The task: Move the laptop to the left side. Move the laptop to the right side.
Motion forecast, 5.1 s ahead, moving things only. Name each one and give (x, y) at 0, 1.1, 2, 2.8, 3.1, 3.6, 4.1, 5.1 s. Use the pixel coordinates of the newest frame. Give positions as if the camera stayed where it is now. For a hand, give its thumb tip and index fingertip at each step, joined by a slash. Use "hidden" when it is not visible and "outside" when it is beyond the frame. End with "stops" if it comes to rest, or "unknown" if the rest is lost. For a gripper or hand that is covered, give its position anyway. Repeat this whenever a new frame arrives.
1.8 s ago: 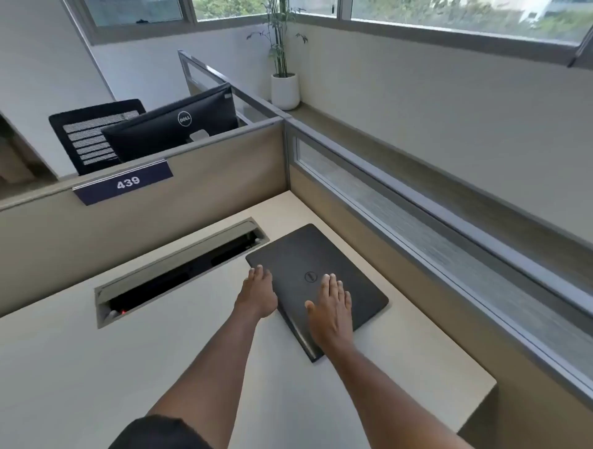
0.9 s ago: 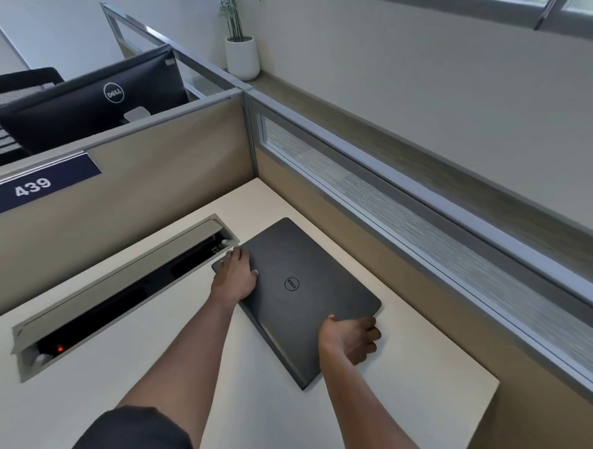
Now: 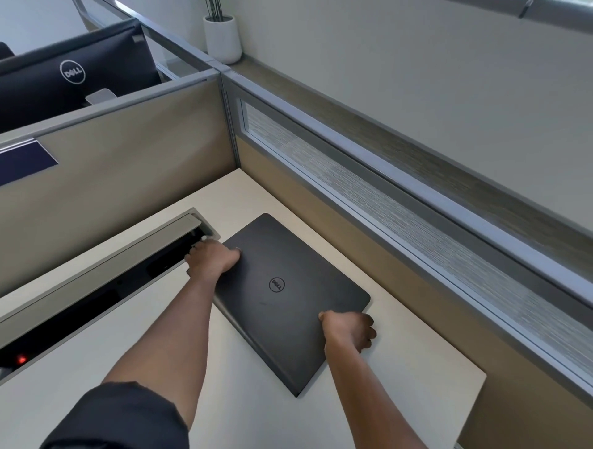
dark gray Dell laptop: (280, 292) (214, 346) (94, 445) (127, 409) (127, 406) (122, 411) (114, 422) (121, 415)
left hand: (236, 250)/(207, 247) (121, 359)/(100, 382) outside outside outside outside outside outside
right hand: (322, 319)/(354, 327) (268, 324)/(284, 309) (150, 374)/(166, 357) (177, 344)/(195, 324) (177, 340)/(198, 315) (189, 358)/(205, 328) (192, 390)/(205, 341) (124, 372)/(132, 339)

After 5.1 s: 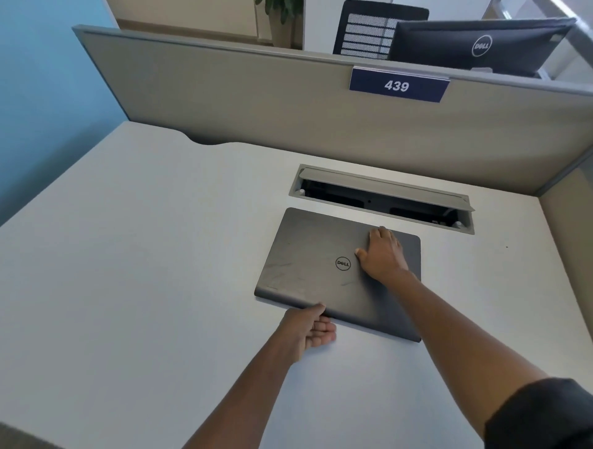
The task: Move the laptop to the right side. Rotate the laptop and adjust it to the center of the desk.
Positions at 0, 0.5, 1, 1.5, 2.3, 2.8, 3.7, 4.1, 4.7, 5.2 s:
dark gray Dell laptop: (343, 268) (342, 268) (342, 268) (347, 271) (346, 273) (347, 265) (347, 260) stops
left hand: (325, 308)/(329, 325) (330, 308)/(334, 321) (341, 308)/(333, 322) (334, 298)/(316, 311) (301, 252)/(299, 247) (313, 224)/(324, 225) (337, 217)/(354, 214) (341, 221)/(355, 216) (347, 237)/(352, 214) (303, 271)/(285, 245)
right hand: (359, 250)/(373, 238) (354, 239)/(366, 228) (353, 243)/(368, 226) (369, 248)/(385, 239) (390, 288)/(396, 299) (369, 306)/(368, 320) (330, 301)/(326, 312) (328, 297)/(325, 304) (332, 300)/(326, 310) (399, 329)/(403, 344)

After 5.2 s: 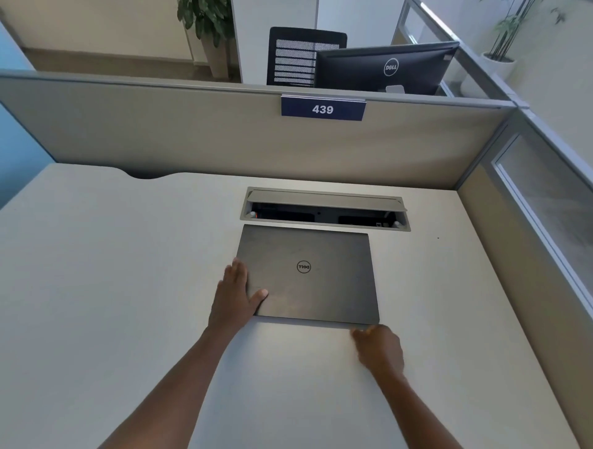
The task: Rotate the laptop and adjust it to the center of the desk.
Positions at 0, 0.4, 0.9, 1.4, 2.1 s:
left hand: (262, 293)/(241, 271) (241, 321)/(232, 294) (236, 319)/(228, 292) (236, 318)/(225, 292) (273, 301)/(263, 277)
right hand: (358, 331)/(363, 344) (371, 329)/(376, 326) (374, 329)/(383, 331) (374, 328)/(382, 331) (341, 306)/(356, 286)

